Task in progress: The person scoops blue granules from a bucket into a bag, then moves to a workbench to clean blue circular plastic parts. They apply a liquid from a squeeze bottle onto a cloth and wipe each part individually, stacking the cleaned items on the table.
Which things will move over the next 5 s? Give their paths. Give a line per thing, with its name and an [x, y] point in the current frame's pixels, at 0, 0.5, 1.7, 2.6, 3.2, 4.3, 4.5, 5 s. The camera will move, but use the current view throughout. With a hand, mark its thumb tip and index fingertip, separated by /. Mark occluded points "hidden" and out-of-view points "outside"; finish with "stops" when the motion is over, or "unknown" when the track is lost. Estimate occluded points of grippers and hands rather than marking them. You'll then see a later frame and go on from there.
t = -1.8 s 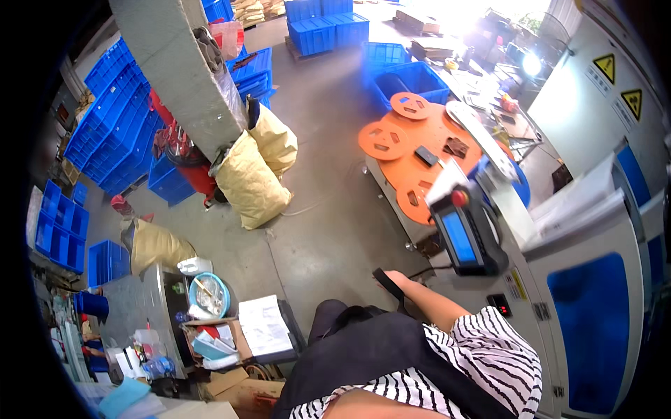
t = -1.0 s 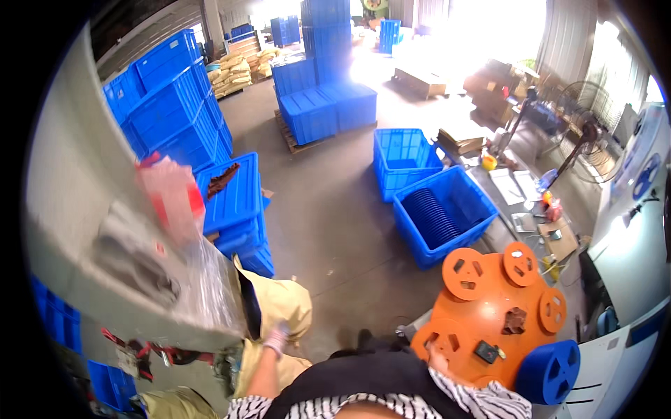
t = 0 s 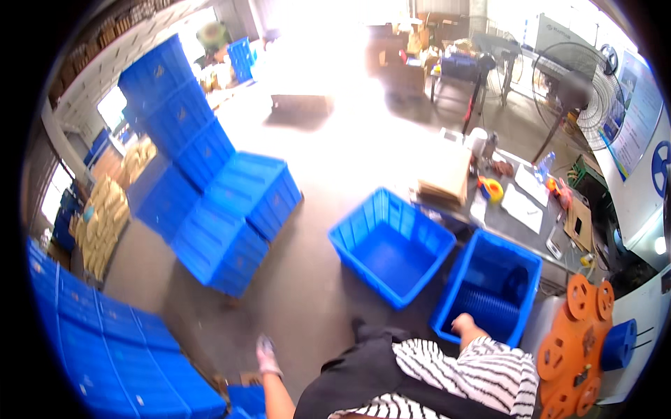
left hand: [260, 348]/[262, 343] [257, 299]/[260, 303] [296, 133]/[295, 137] [318, 92]/[318, 95] [343, 59]/[344, 61] [389, 59]/[389, 60] [392, 63]/[393, 64] [405, 68]/[405, 69]
right hand: [443, 321]/[444, 325] [309, 221]/[313, 208] [351, 121]/[356, 122] [360, 71]/[362, 73] [375, 79]/[376, 81] [385, 74]/[384, 74] [395, 73]/[394, 74] [429, 72]/[433, 73]

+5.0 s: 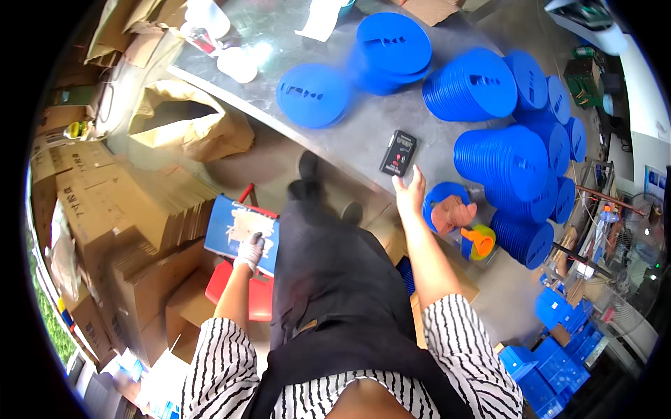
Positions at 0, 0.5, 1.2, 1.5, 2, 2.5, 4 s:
black handheld meter: [397, 153] [382, 144] [323, 94] [320, 92] [319, 88] [323, 83] [282, 26]
red chair with blue seat pad: [243, 247] [236, 241] [239, 216] [223, 217] stops
left hand: [264, 240]/[262, 235] [259, 232]/[259, 217] [254, 219]/[251, 211] [269, 175]/[276, 160] [266, 144]/[273, 136] [264, 146]/[267, 141] [288, 79]/[287, 68]
right hand: [393, 181]/[416, 168] [370, 166]/[388, 141] [326, 119]/[325, 92] [327, 119]/[325, 90] [327, 115]/[324, 87] [329, 108]/[330, 80] [336, 106]/[355, 100]

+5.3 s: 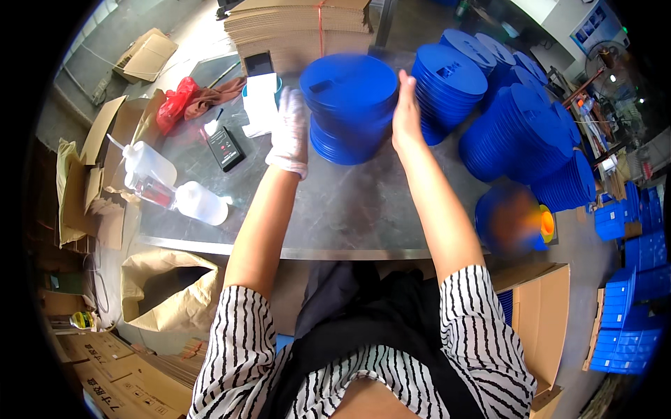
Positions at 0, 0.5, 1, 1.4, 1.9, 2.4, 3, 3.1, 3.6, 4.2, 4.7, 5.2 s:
small stack of blue plastic reels: [349, 86] [340, 90] [339, 110] [386, 165] [409, 187] [424, 175] [414, 175] [420, 178] [537, 258] [528, 332] [522, 291] [512, 285]
stack of blue plastic reels: [348, 126] [342, 125] [351, 145] [391, 196] [405, 210] [395, 209] stops
left hand: [296, 95]/[289, 80] [299, 80]/[319, 101] [309, 110]/[328, 123] [361, 178]/[364, 172] [342, 175]/[370, 169] [353, 151]/[356, 154] [357, 149]/[384, 152] [359, 151]/[384, 151] [526, 256]/[525, 221] [523, 306]/[524, 316] [516, 277]/[522, 284] [501, 293]/[494, 289]
right hand: [416, 80]/[403, 74] [404, 99]/[382, 105] [416, 123]/[378, 123] [462, 185]/[429, 176] [488, 201]/[454, 183] [492, 181]/[450, 168] [477, 180]/[443, 167] [482, 183]/[449, 168] [562, 302]/[559, 263] [551, 341]/[544, 339] [542, 274]/[536, 282] [534, 264]/[531, 270]

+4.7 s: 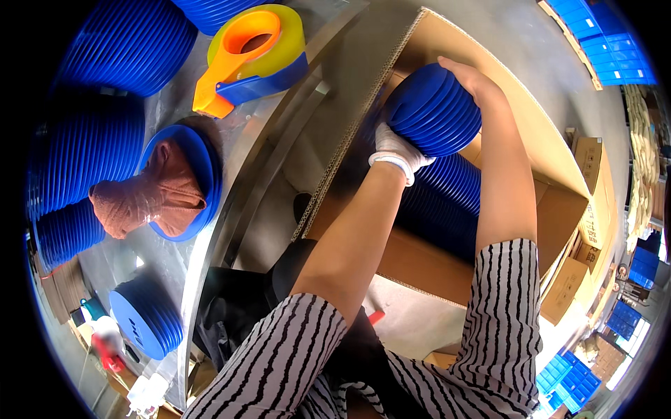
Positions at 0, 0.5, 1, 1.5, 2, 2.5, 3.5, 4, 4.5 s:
small stack of blue plastic reels: [432, 111] [413, 112] [425, 112] stops
stack of blue plastic reels: [147, 317] [147, 317] [147, 317] [147, 317] [150, 307] [138, 366] [158, 378] [157, 366] hidden
left hand: [396, 108]/[419, 103] [404, 142]/[395, 137] [393, 180]/[397, 168] [195, 381]/[203, 355] [139, 332]/[141, 310] [149, 375]/[141, 356] [173, 395]/[162, 378] [176, 381]/[165, 374] outside/[160, 402]
right hand: [438, 59]/[448, 71] [412, 56]/[423, 62] [461, 205]/[454, 200] [276, 296]/[258, 278] [139, 282]/[147, 250] [126, 371]/[107, 341] [142, 375]/[126, 349] [139, 359]/[122, 332] [150, 418]/[129, 393]

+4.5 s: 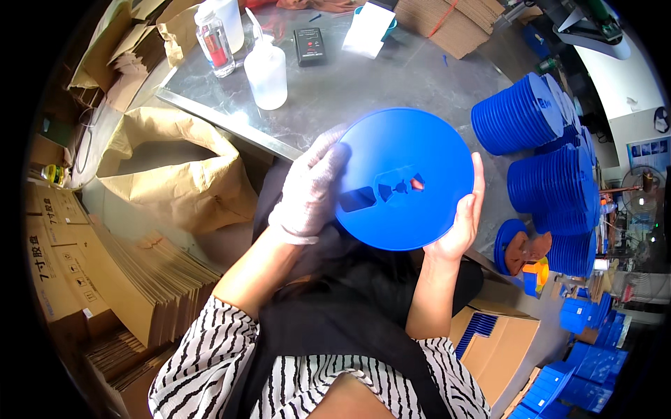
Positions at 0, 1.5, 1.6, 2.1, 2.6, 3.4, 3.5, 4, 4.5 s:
black handheld meter: [309, 46] [309, 46] [309, 46] [309, 46] [309, 46] [308, 47] [312, 45] [471, 164] [403, 157]
blue plastic reel: [404, 179] [466, 189] [460, 178] [397, 160] [385, 164] [385, 164] [385, 164] [382, 157] [283, 182]
left hand: [341, 147]/[356, 133] [302, 154]/[315, 149] [312, 148]/[321, 140] [354, 154]/[353, 126] [342, 146]/[338, 123] [343, 147]/[342, 125] [347, 149]/[344, 125] [357, 152]/[348, 128] [250, 190]/[245, 163]
right hand: [476, 196]/[468, 153] [492, 216]/[484, 195] [489, 206]/[481, 184] [457, 175]/[451, 162] [443, 70]/[443, 65] [304, 66]/[320, 35] [312, 57]/[331, 28] [484, 187]/[486, 167] [395, 190]/[415, 159]

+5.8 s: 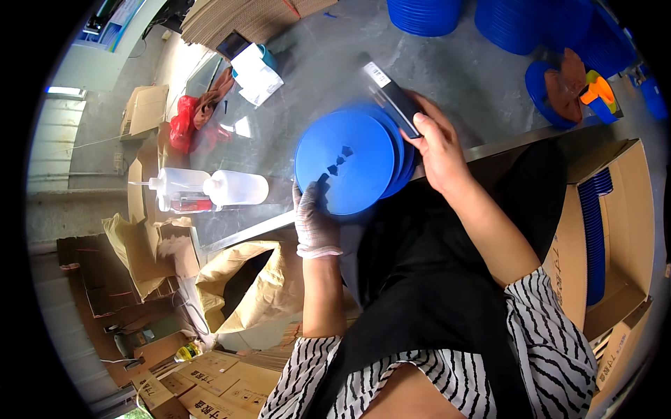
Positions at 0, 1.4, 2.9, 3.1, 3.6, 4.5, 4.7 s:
black handheld meter: [392, 97] [365, 139] [266, 134] stops
stack of blue plastic reels: [362, 157] [356, 157] [340, 175] [356, 156] [455, 122] [603, 231] [601, 226]
blue plastic reel: [344, 163] [303, 213] [320, 188] [348, 159] hidden hidden hidden
left hand: [314, 186]/[306, 168] [289, 244]/[278, 226] [303, 213]/[293, 191] [327, 181]/[314, 164] [397, 127]/[404, 98] [594, 219]/[587, 219] [588, 210]/[587, 216]
right hand: [414, 115]/[398, 96] [387, 168]/[374, 138] [352, 79]/[353, 80] [411, 140]/[413, 118] [539, 154]/[518, 113] [632, 226]/[628, 230] [626, 206]/[621, 214]

